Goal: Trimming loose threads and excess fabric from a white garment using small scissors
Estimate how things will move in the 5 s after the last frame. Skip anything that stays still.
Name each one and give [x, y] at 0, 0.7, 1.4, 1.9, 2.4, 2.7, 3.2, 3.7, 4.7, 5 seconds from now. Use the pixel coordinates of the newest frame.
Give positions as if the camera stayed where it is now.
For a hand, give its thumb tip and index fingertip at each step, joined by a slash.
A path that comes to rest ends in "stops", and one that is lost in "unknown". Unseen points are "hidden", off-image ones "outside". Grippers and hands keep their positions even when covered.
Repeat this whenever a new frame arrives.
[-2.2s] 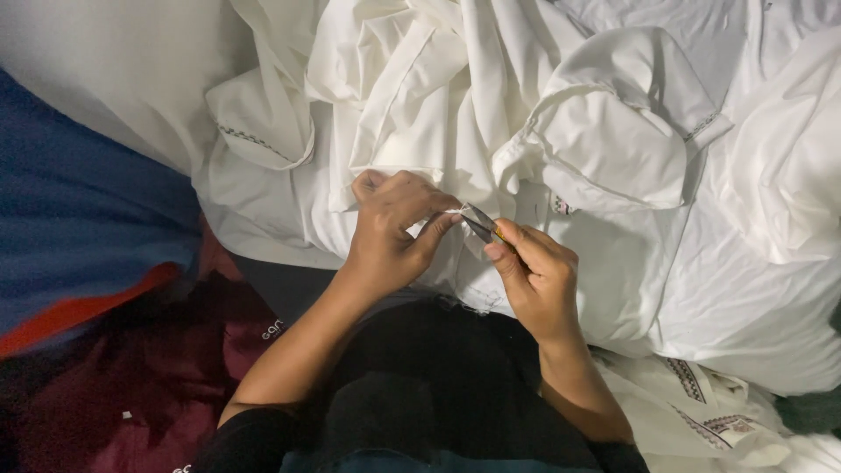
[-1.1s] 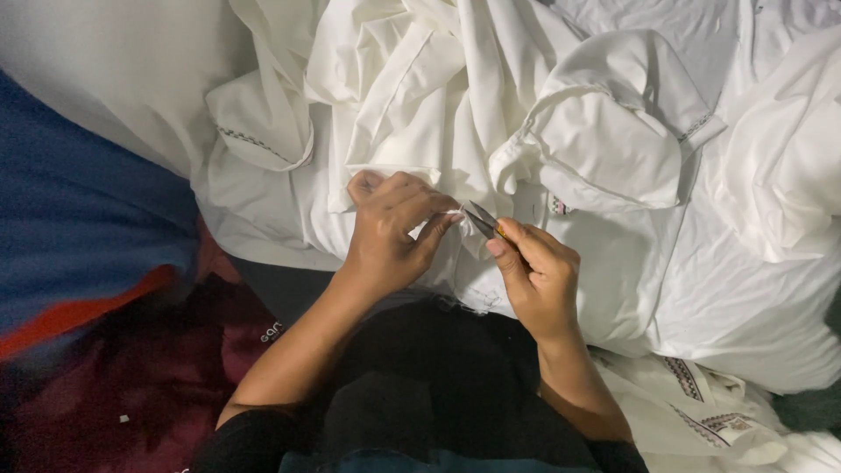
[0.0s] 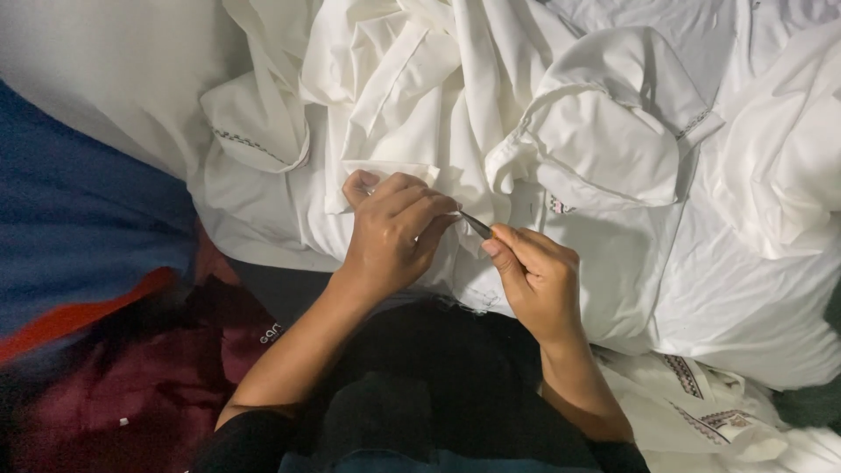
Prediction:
yellow-handled thread snips: [486, 233] [489, 232] [486, 233] [488, 234] [496, 230] [502, 232] [529, 234] [540, 232] [618, 144] [463, 198]
left hand: [455, 207]/[459, 210] [453, 207]/[458, 208] [452, 209]/[457, 209] [457, 209]/[460, 209] [464, 212]/[468, 213] [429, 213]/[432, 220] [422, 184]/[413, 163] [402, 186]/[403, 175] [417, 183]/[417, 180] [417, 178]/[419, 176]
right hand: [488, 242]/[490, 229] [491, 244]/[493, 230] [489, 243]/[488, 229] [488, 241]/[486, 231] [486, 244]/[490, 225] [479, 232]/[484, 229] [508, 226]/[505, 230] [501, 218]/[518, 209] [574, 136]/[566, 148] [452, 191]/[458, 185]

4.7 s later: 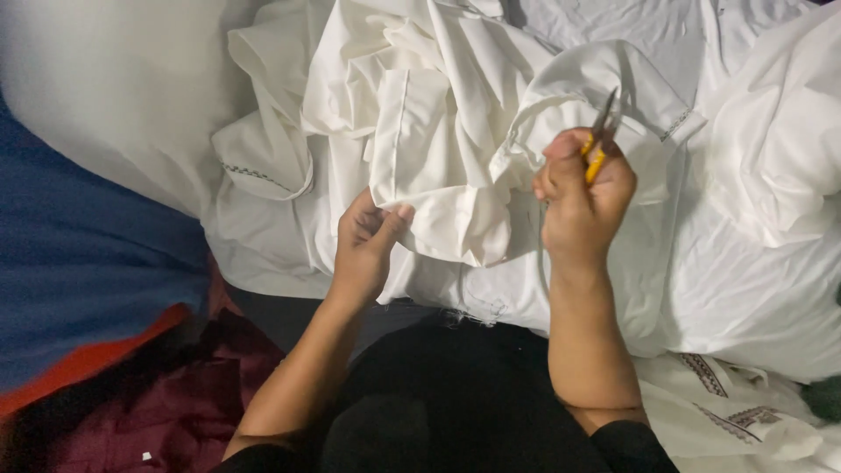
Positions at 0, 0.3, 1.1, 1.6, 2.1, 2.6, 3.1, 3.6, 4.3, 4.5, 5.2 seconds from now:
yellow-handled thread snips: [597, 145] [459, 209] [480, 193] [485, 198] [578, 180] [589, 189] [582, 201] [524, 211] [494, 207] [496, 206] [479, 203]
left hand: [414, 198]/[414, 196] [414, 194]/[416, 192] [391, 201]/[392, 194] [391, 200]/[393, 202] [375, 210]/[374, 209] [394, 225]/[382, 208] [454, 232]/[459, 225] [452, 220]/[451, 222] [463, 232]/[452, 241] [472, 244]/[444, 223] [450, 232]/[438, 216]
right hand: [555, 142]/[549, 153] [448, 204]/[453, 197] [459, 193]/[463, 188] [459, 204]/[459, 211] [553, 176]/[545, 189] [569, 184]/[561, 199] [556, 196]/[548, 205] [493, 215]/[502, 215] [471, 218]/[472, 227] [471, 211]/[472, 222] [456, 200]/[456, 209]

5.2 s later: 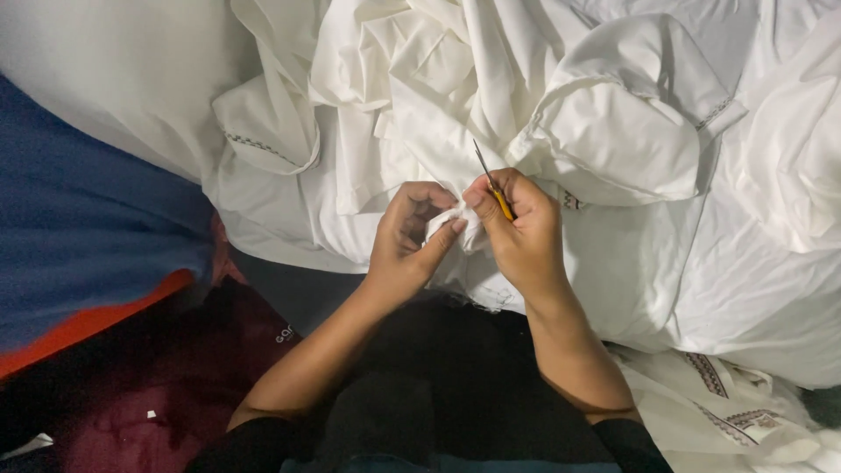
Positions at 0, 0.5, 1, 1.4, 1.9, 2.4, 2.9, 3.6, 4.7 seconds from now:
yellow-handled thread snips: [497, 192] [494, 232] [487, 253] [479, 248] [470, 242] [486, 239] [499, 238] [514, 223] [505, 202]
left hand: [463, 221]/[451, 203] [456, 221]/[451, 196] [444, 223]/[441, 206] [441, 226]/[442, 208] [442, 226]/[444, 210] [442, 223]/[439, 195] [445, 232]/[415, 183] [441, 220]/[446, 222] [462, 234]/[452, 199]
right hand: [471, 187]/[471, 196] [492, 243]/[483, 222] [479, 262]/[480, 240] [472, 255]/[475, 234] [470, 251]/[469, 233] [481, 249]/[482, 228] [473, 248]/[488, 226] [490, 212]/[486, 226] [480, 207]/[484, 218]

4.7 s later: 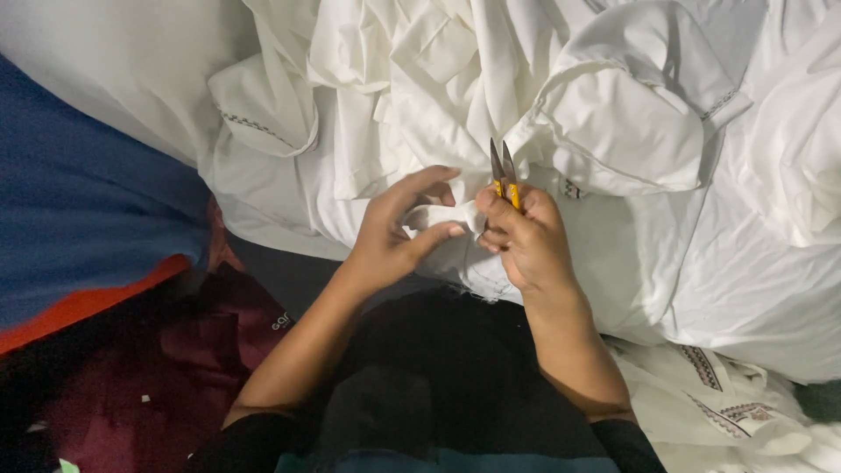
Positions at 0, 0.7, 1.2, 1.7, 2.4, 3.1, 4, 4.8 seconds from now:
yellow-handled thread snips: [507, 187] [522, 224] [524, 192] [545, 249] [613, 190] [640, 251] [445, 6] [678, 179]
white garment with embroidered cuffs: [460, 102] [457, 101] [460, 103] [457, 106] [480, 95] [500, 107] [468, 108] [455, 94]
left hand: [463, 218]/[454, 182] [439, 203]/[433, 179] [454, 244]/[452, 185] [432, 201]/[416, 220] [275, 182]/[273, 168] [251, 142]/[263, 135] [396, 70]/[387, 58] [87, 91]/[105, 49]
right hand: [482, 191]/[486, 203] [492, 216]/[499, 213] [494, 206]/[500, 200] [498, 238]/[516, 257] [584, 170]/[597, 159] [636, 233]/[626, 242] [442, 18]/outside [649, 162]/[685, 149]

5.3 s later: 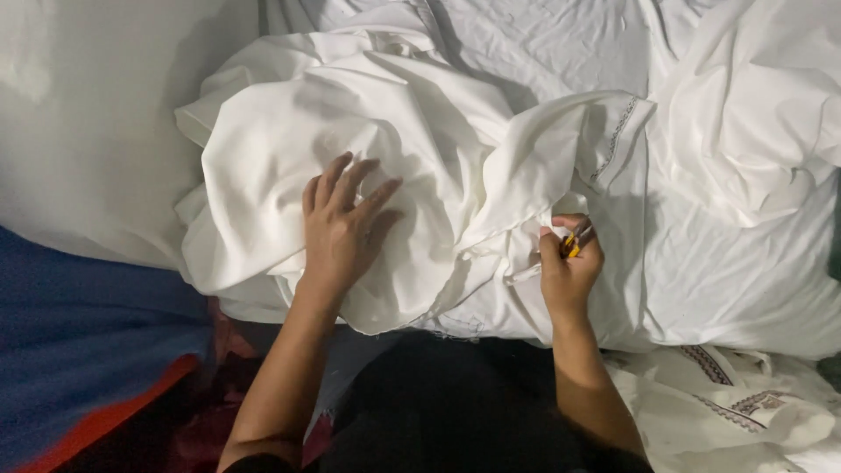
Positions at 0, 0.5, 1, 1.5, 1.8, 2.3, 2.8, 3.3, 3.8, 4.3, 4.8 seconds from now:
yellow-handled thread snips: [573, 242] [593, 259] [512, 295] [579, 204] [599, 216] [603, 245] [620, 237] [667, 231] [525, 241] [609, 253] [652, 235]
white garment with embroidered cuffs: [394, 181] [397, 185] [372, 172] [361, 173] [382, 172] [360, 178] [357, 178] [354, 180] [358, 180] [352, 182] [352, 182]
left hand: [392, 211]/[389, 183] [238, 248]/[258, 250] [428, 261]/[409, 228] [369, 261]/[355, 243] [488, 257]/[509, 211] [530, 222]/[526, 216] [499, 213]/[492, 228] [486, 206]/[486, 221] [495, 211]/[490, 243] [474, 210]/[475, 236] [465, 214]/[473, 240]
right hand: [548, 230]/[556, 222] [553, 253]/[568, 248] [496, 280]/[493, 276] [548, 214]/[549, 198] [564, 209]/[570, 206] [563, 238]/[580, 205] [584, 224]/[581, 226] [641, 213]/[632, 217] [508, 234]/[514, 224] [573, 229]/[586, 218] [628, 213]/[622, 218]

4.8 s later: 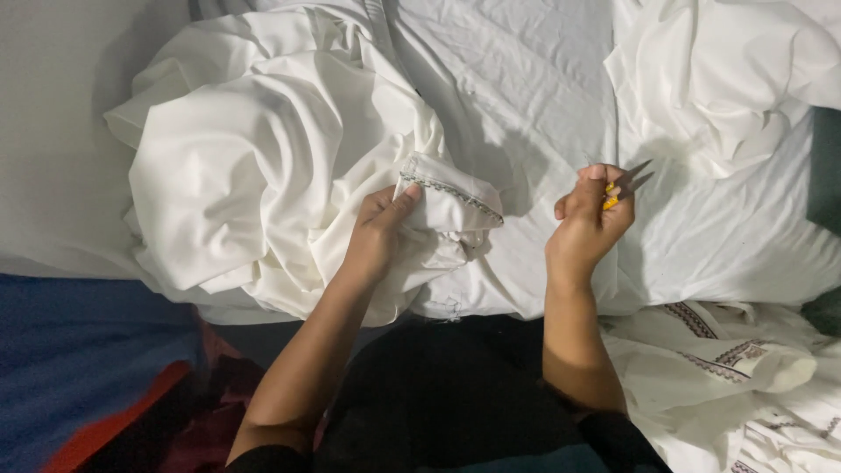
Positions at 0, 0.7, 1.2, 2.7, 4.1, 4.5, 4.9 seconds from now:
yellow-handled thread snips: [616, 192] [629, 190] [604, 200] [586, 195] [476, 213] [471, 212] [469, 214]
white garment with embroidered cuffs: [292, 166] [296, 162] [295, 164] [293, 170] [278, 167] stops
left hand: [418, 189]/[430, 215] [394, 173]/[418, 170] [371, 168]/[402, 160] [382, 178]/[400, 190] [434, 201]/[447, 209] [439, 204]/[449, 215] [437, 209]/[448, 220]
right hand: [591, 172]/[584, 178] [598, 169]/[594, 172] [573, 176]/[559, 191] [550, 179]/[544, 189] [474, 225]/[483, 188] [469, 227]/[477, 192] [467, 225]/[474, 198]

